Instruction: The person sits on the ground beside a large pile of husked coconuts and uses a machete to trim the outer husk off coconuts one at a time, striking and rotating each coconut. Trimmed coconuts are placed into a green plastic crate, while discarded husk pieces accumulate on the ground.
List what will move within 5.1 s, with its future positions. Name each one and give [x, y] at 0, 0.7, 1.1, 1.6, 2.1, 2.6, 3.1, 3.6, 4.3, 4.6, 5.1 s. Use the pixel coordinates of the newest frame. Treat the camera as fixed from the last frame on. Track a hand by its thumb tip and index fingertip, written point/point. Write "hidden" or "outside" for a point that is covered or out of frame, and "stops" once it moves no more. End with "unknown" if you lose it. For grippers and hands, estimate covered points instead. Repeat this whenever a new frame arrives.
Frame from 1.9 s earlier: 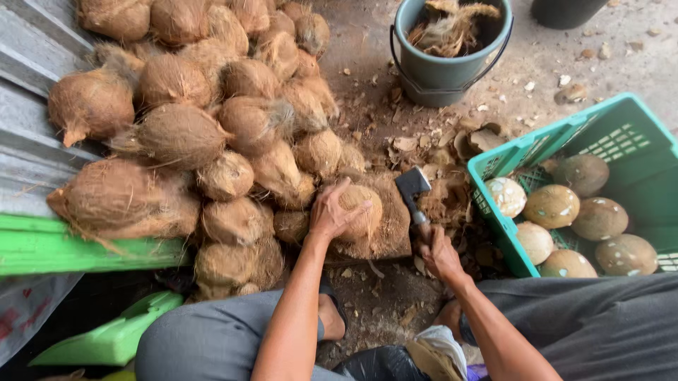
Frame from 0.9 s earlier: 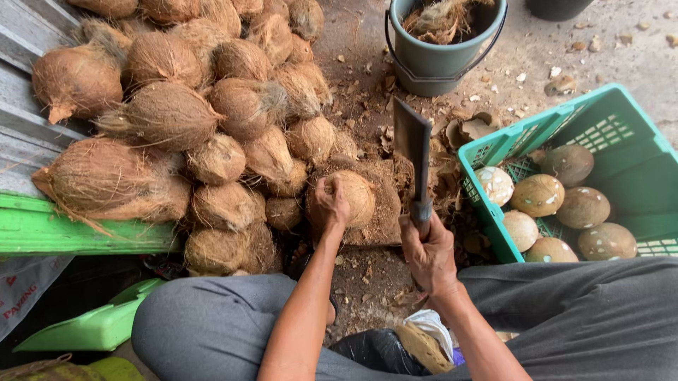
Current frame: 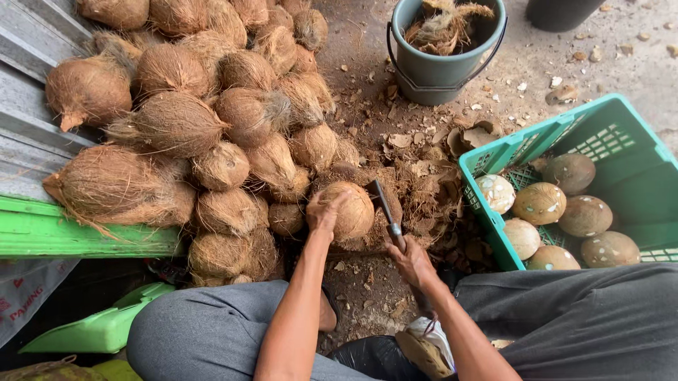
machete with dark blade: [394, 230] [387, 234] [386, 233] [393, 228] [391, 224] [390, 229] [399, 214] [398, 222] [406, 223] [410, 221] [387, 229]
left hand: [348, 194]/[321, 192] [327, 182]/[331, 196] [328, 183]/[334, 196] [331, 179]/[333, 187] [340, 185]/[333, 190] [334, 190]/[334, 196] [340, 190]/[337, 192] [335, 191]/[331, 193] [328, 187]/[332, 197] [329, 181]/[333, 192] [332, 180]/[339, 190]
right hand: [389, 244]/[399, 251] [374, 248]/[388, 256] [377, 251]/[381, 263] [383, 250]/[397, 261] [382, 243]/[394, 255] [385, 251]/[395, 259] [390, 238]/[397, 249] [391, 243]/[396, 252] [397, 240]/[409, 245] [393, 237]/[400, 248] [382, 248]/[382, 255]

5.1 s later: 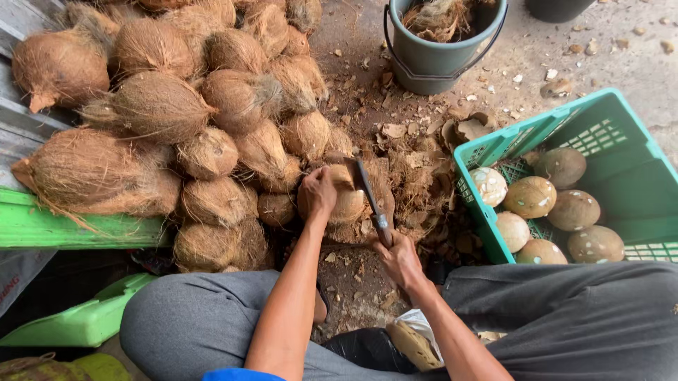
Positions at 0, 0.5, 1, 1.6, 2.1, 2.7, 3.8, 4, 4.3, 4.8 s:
machete with dark blade: [379, 220] [388, 211] [387, 214] [388, 214] [384, 218] [403, 204] [381, 222] [394, 207] [382, 211] [396, 203]
left hand: [324, 169]/[331, 179] [326, 169]/[333, 185] [332, 170]/[333, 187] [339, 182]/[320, 175] [333, 176]/[336, 184] [331, 177]/[334, 184] [323, 172]/[318, 175] [316, 171]/[322, 181] [326, 166]/[329, 177] [325, 169]/[328, 179]
right hand: [373, 239]/[373, 246] [380, 234]/[379, 237] [380, 224]/[386, 234] [378, 235]/[389, 246] [374, 238]/[382, 248] [384, 223]/[390, 239] [378, 246]/[382, 254] [384, 232]/[392, 243] [371, 232]/[378, 242] [380, 232]/[381, 239]

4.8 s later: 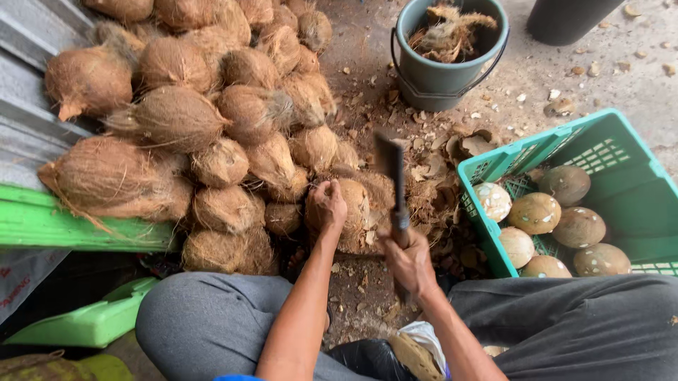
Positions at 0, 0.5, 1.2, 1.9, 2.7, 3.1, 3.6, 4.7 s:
machete with dark blade: [399, 215] [389, 220] [397, 219] [391, 230] [398, 220] [400, 221] [386, 232] [380, 235]

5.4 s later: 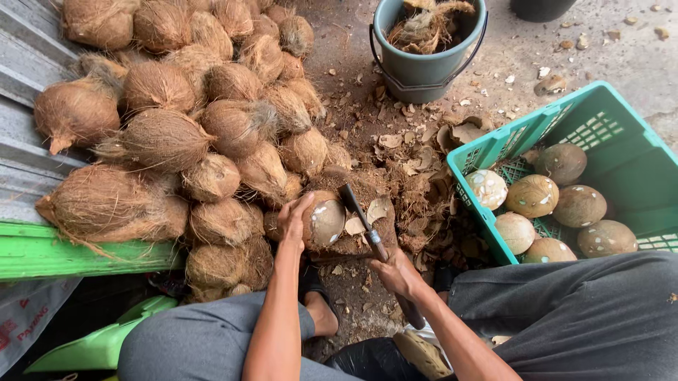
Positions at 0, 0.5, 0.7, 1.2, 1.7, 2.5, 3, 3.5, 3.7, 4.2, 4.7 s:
round brown coconut: [317, 219] [338, 209] [336, 210] [335, 210] [336, 213] [328, 218] [338, 212] [340, 209] [337, 213] [340, 212] [329, 219]
machete with dark blade: [372, 236] [401, 210] [388, 225] [390, 217] [389, 219] [374, 230] [391, 226] [404, 212] [382, 229] [398, 224] [378, 232]
left hand: [313, 198]/[303, 199] [338, 182]/[332, 193] [336, 180]/[331, 193] [332, 180]/[325, 193] [335, 185]/[328, 195] [320, 201]/[311, 196] [337, 183]/[330, 193] [341, 184]/[329, 189] [340, 187]/[326, 191] [343, 182]/[329, 188] [322, 193]/[317, 196]
right hand: [369, 261]/[381, 269] [385, 233]/[389, 247] [376, 246]/[389, 258] [375, 241]/[380, 252] [380, 241]/[378, 243] [365, 248]/[375, 258] [380, 245]/[392, 260] [387, 240]/[391, 250] [381, 253]/[385, 262] [384, 245]/[384, 247] [375, 257]/[381, 259]

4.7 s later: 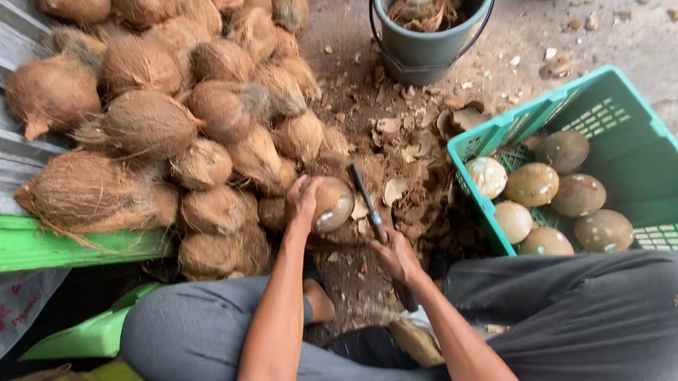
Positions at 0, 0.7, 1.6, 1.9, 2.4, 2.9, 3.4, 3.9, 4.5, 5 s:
machete with dark blade: [375, 218] [406, 202] [374, 218] [384, 221] [390, 211] [376, 216] [389, 207] [388, 210] [385, 208] [374, 216]
left hand: [318, 177]/[313, 181] [319, 174]/[319, 185] [324, 171]/[318, 182] [325, 175]/[320, 190] [327, 170]/[316, 181] [326, 170]/[321, 187] [326, 169]/[314, 179] [329, 174]/[321, 185] [330, 189]/[308, 179] [317, 172]/[313, 181]
right hand: [371, 242]/[377, 244] [379, 225]/[386, 243] [365, 243]/[376, 256] [374, 235]/[375, 240] [385, 229]/[382, 233] [375, 242]/[374, 247] [382, 228]/[382, 229] [384, 229]/[394, 235] [374, 228]/[376, 227] [366, 235]/[371, 243]

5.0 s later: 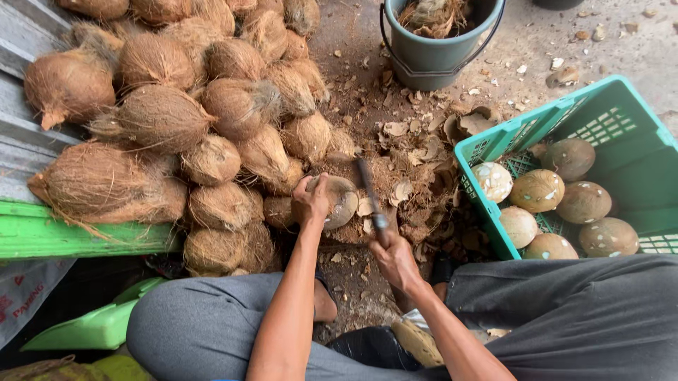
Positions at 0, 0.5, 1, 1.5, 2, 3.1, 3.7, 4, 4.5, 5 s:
machete with dark blade: [378, 219] [378, 210] [390, 210] [377, 216] [373, 218] [380, 214] [381, 217] [401, 211] [381, 222] [382, 217]
left hand: [322, 174]/[318, 183] [325, 173]/[319, 181] [322, 175]/[318, 184] [320, 169]/[316, 187] [318, 175]/[314, 181] [325, 181]/[317, 183] [328, 179]/[324, 186] [329, 178]/[318, 182] [333, 191]/[310, 187] [334, 183]/[312, 186]
right hand: [369, 238]/[374, 246] [369, 233]/[375, 244] [371, 225]/[376, 241] [380, 242]/[374, 243] [369, 242]/[371, 248] [373, 232]/[383, 238] [381, 238]/[389, 241] [392, 229]/[395, 238] [375, 241]/[387, 253] [384, 244]/[385, 247]

